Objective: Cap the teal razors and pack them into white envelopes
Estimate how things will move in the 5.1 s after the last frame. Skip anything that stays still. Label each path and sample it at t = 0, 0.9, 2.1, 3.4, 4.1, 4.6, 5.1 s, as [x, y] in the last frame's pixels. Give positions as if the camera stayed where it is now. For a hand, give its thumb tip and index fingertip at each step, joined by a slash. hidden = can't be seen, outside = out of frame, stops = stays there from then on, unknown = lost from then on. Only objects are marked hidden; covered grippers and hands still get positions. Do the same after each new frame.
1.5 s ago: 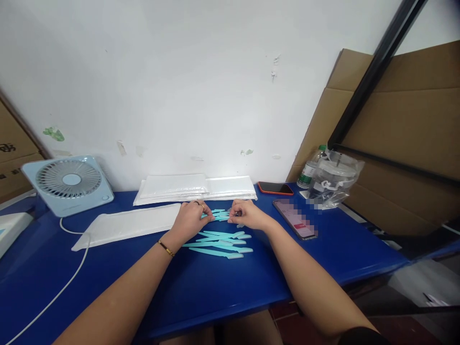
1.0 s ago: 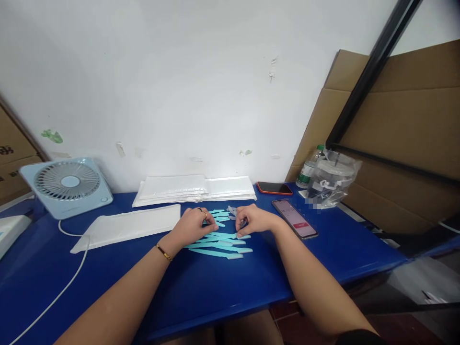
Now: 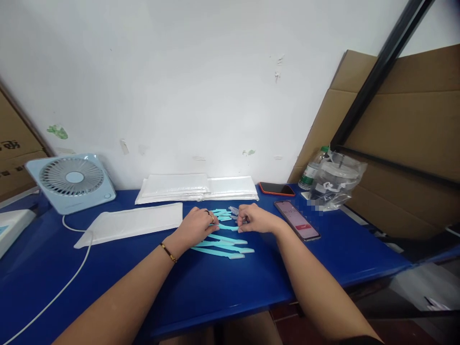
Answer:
bunch of teal razors: [220, 242] [220, 242] [220, 242] [220, 242] [220, 242] [220, 242] [216, 221]
left hand: [218, 226]/[215, 228] [206, 219]/[202, 220] [223, 242]/[220, 240] [223, 242]/[219, 243] [209, 210]/[209, 219] [212, 210]/[213, 217] [215, 232]/[217, 214]
right hand: [240, 231]/[242, 227] [239, 216]/[242, 217] [240, 218]/[241, 218] [238, 217]/[237, 217] [244, 199]/[242, 198] [228, 210]/[228, 208] [248, 193]/[248, 193]

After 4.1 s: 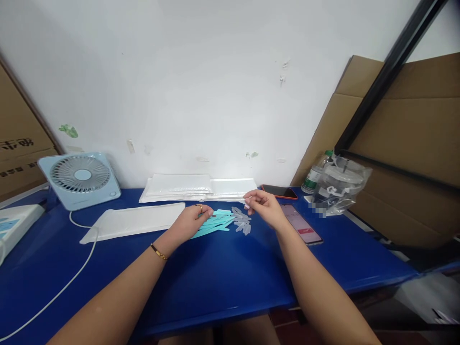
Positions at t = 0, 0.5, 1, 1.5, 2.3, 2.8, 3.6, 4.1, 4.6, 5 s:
bunch of teal razors: [214, 222] [214, 222] [219, 222] [222, 245] stops
left hand: [212, 210]/[211, 220] [215, 211]/[215, 217] [217, 232]/[219, 215] [220, 230]/[226, 230] [217, 218]/[215, 220] [213, 213]/[214, 218] [212, 218]/[214, 213] [216, 231]/[214, 235] [213, 224]/[210, 227] [218, 231]/[217, 230]
right hand: [246, 201]/[245, 200] [231, 211]/[230, 209] [250, 195]/[251, 195] [236, 208]/[236, 209] [236, 208]/[234, 205] [236, 209]/[237, 207] [241, 218]/[234, 218] [243, 225]/[239, 223] [235, 224]/[233, 224] [247, 226]/[243, 224]

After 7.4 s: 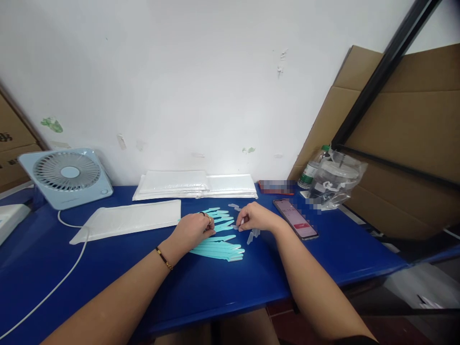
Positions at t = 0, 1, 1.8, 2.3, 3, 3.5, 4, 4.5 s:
left hand: [213, 232]/[210, 233] [214, 232]/[211, 235] [205, 223]/[200, 231] [210, 223]/[209, 223] [209, 226]/[208, 231] [210, 224]/[209, 229] [213, 245]/[212, 243] [213, 228]/[210, 230]
right hand: [239, 231]/[237, 228] [231, 233]/[231, 231] [242, 223]/[242, 222] [242, 221]/[239, 220] [241, 228]/[240, 226] [232, 223]/[230, 222] [260, 236]/[255, 230] [237, 229]/[236, 226]

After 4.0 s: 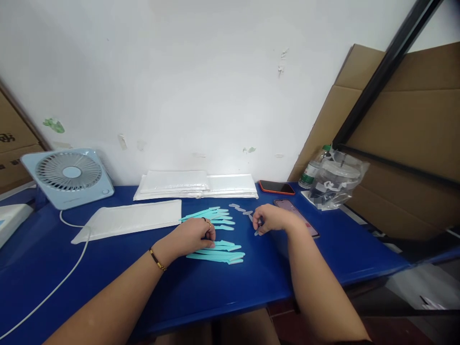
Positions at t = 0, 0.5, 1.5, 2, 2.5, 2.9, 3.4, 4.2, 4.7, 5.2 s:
teal razor: hidden hidden hidden hidden hidden hidden [218, 254] [218, 254] [218, 254] [212, 210]
left hand: [214, 245]/[213, 243] [214, 228]/[211, 230] [210, 226]/[210, 230] [207, 214]/[207, 219] [209, 216]/[208, 222] [219, 245]/[219, 240] [222, 249]/[215, 249] [211, 213]/[208, 220] [219, 244]/[217, 239] [210, 221]/[209, 225]
right hand: [261, 236]/[256, 230] [238, 229]/[237, 226] [247, 218]/[244, 215] [238, 212]/[238, 209] [235, 215]/[231, 211] [250, 215]/[249, 214] [246, 214]/[245, 216] [234, 211]/[232, 208] [242, 210]/[242, 209] [243, 205]/[242, 207]

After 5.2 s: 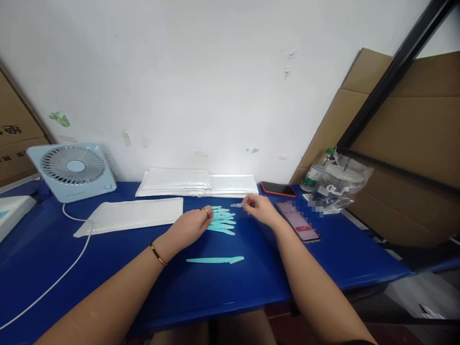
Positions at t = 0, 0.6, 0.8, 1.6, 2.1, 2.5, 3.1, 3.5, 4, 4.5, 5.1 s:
white padded envelope: [133, 216] [133, 216] [133, 216] [133, 216] [133, 216] [133, 216] [133, 216] [133, 216] [129, 216] [198, 175] [221, 223]
bunch of teal razors: [221, 220] [221, 220] [221, 220] [221, 220] [214, 220] [219, 222] [225, 219] [239, 213] [241, 207] [269, 198] [270, 197]
teal razor: [216, 260] [216, 260] [216, 260] [215, 207] hidden hidden hidden hidden hidden hidden hidden
left hand: [210, 220]/[210, 224] [209, 215]/[210, 215] [214, 229]/[214, 219] [207, 210]/[206, 216] [212, 226]/[209, 205] [207, 228]/[210, 223] [217, 227]/[219, 221] [234, 237]/[237, 226] [180, 217]/[181, 208] [166, 180]/[152, 150] [216, 246]/[219, 202]
right hand: [244, 206]/[242, 207] [229, 212]/[226, 212] [240, 203]/[236, 202] [235, 204]/[234, 206] [227, 213]/[225, 211] [225, 230]/[217, 219] [226, 206]/[221, 191] [220, 214]/[218, 214] [224, 204]/[225, 204] [255, 185]/[255, 187] [258, 182]/[262, 189]

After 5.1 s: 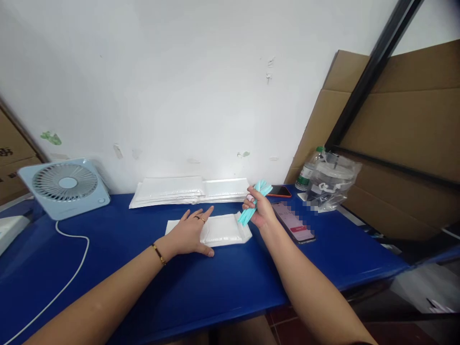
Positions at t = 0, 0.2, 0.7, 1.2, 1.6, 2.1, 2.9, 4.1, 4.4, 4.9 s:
white padded envelope: [211, 231] [212, 222] [210, 218] [195, 225] [192, 225] [192, 227] [192, 228] [209, 289] [207, 289] [212, 276]
bunch of teal razors: [254, 202] [255, 201] [245, 198] [234, 205] [232, 209] [228, 209] [222, 208] hidden hidden hidden
left hand: [210, 254]/[212, 208] [210, 234]/[213, 207] [212, 224]/[215, 210] [210, 218]/[212, 211] [205, 219]/[206, 216] [212, 223]/[213, 217] [211, 222]/[212, 214] [208, 312]/[211, 307] outside/[207, 319] [206, 296]/[214, 271]
right hand: [248, 187]/[253, 192] [252, 185]/[255, 191] [242, 189]/[235, 193] [221, 202]/[221, 197] [243, 190]/[235, 191] [248, 189]/[233, 192] [249, 187]/[240, 184] [242, 309]/[226, 305] [232, 327]/[223, 311] [254, 270]/[246, 263]

